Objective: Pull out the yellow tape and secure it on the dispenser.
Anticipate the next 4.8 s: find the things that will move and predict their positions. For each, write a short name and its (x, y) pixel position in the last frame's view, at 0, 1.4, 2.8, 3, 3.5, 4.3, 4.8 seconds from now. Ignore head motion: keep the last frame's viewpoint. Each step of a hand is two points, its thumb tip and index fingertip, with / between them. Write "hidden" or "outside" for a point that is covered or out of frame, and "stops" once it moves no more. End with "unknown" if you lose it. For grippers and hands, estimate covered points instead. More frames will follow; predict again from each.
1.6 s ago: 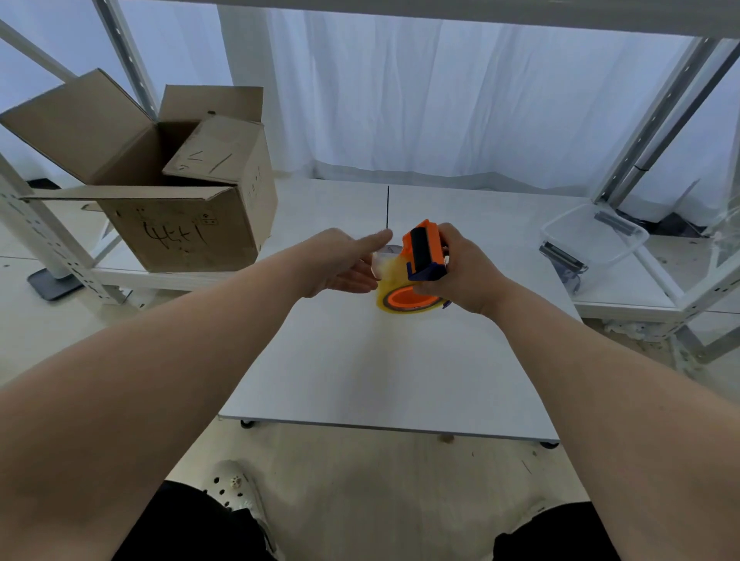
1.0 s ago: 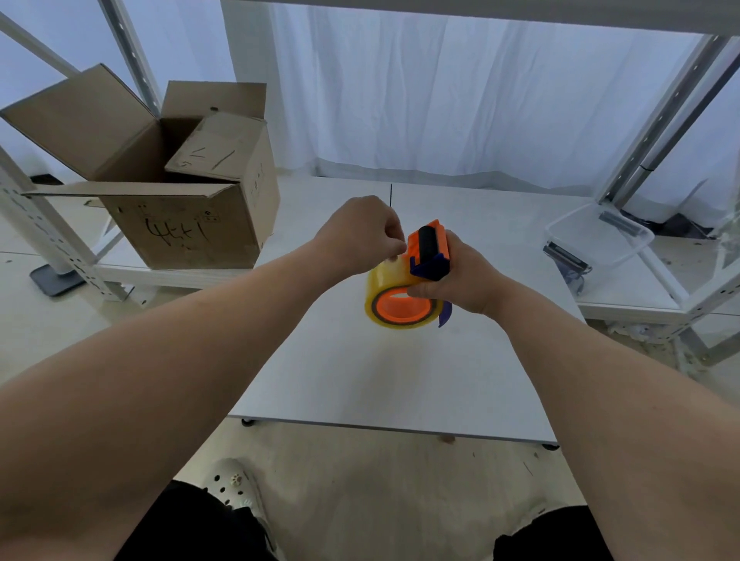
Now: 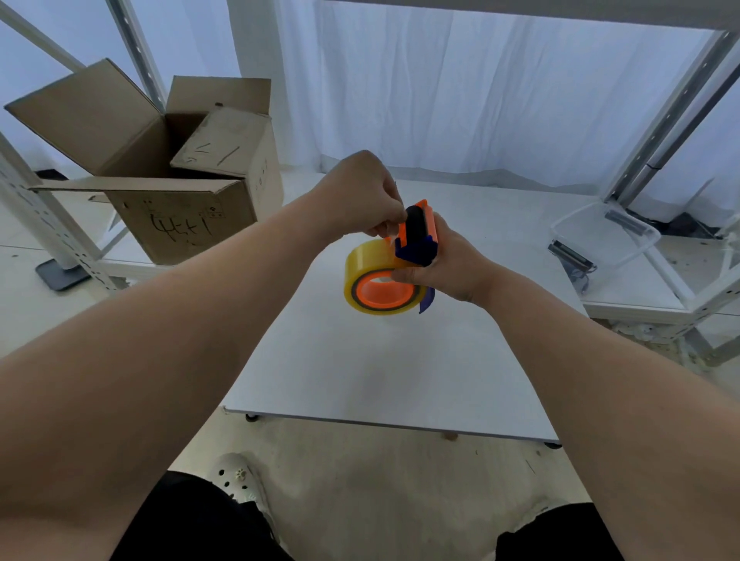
orange and blue tape dispenser with yellow tape roll: (392, 266) (378, 273) (392, 300) (397, 298) (400, 301) (400, 298) (410, 302)
left hand: (400, 211)/(397, 219) (373, 222)/(373, 227) (372, 241)/(365, 247) (367, 245)/(359, 247) (380, 254)/(365, 259) (380, 226)/(375, 232) (382, 214)/(374, 221)
right hand: (389, 276)/(401, 216) (387, 284)/(387, 233) (394, 303)/(395, 255) (394, 302)/(397, 254) (406, 310)/(399, 258) (396, 298)/(400, 248) (410, 309)/(410, 263)

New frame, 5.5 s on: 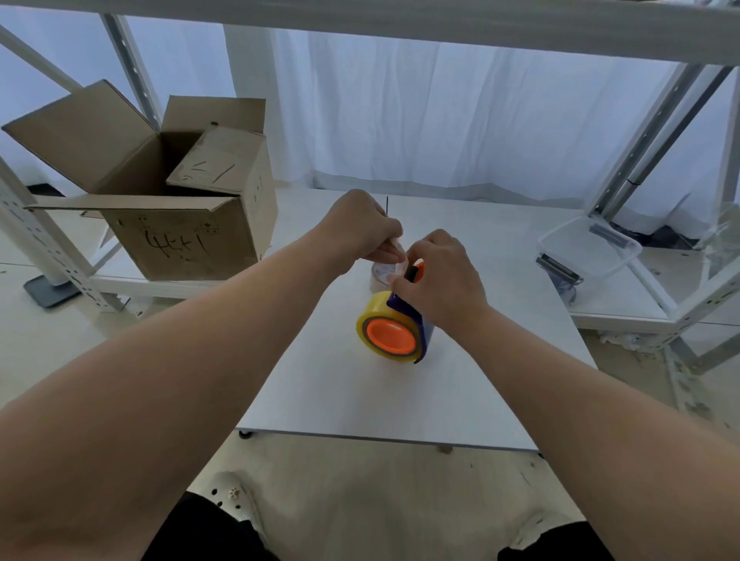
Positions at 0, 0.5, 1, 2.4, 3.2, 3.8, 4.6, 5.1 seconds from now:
orange and blue tape dispenser with yellow tape roll: (394, 317) (403, 316) (414, 308) (408, 318) (414, 308) (409, 306) (408, 308) (403, 311)
left hand: (396, 232)/(393, 240) (407, 225)/(399, 239) (430, 303)/(396, 249) (430, 298)/(404, 265) (421, 297)/(407, 251) (411, 300)/(393, 258) (405, 307)/(395, 258) (390, 311)/(393, 272)
right hand: (387, 271)/(405, 261) (416, 252)/(416, 262) (430, 250)/(440, 263) (431, 270)/(432, 270) (433, 256)/(431, 264) (396, 237)/(396, 252) (414, 270)/(416, 276) (391, 287)/(406, 283)

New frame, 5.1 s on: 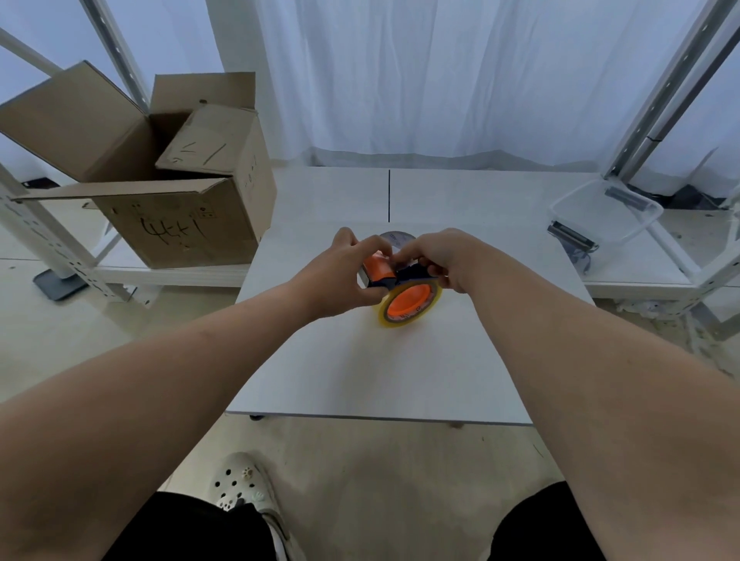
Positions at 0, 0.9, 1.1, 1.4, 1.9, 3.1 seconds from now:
orange and blue tape dispenser with yellow tape roll: (405, 288) (400, 287) (399, 286) (393, 283) (382, 289) (469, 282)
left hand: (391, 289)/(392, 248) (380, 287)/(381, 251) (382, 283)/(383, 249) (371, 277)/(372, 248) (368, 278)/(368, 251) (418, 227)/(404, 221)
right hand: (391, 263)/(407, 259) (389, 261)/(403, 254) (403, 250)/(406, 245) (404, 283)/(392, 244) (394, 282)/(370, 246) (477, 278)/(480, 248)

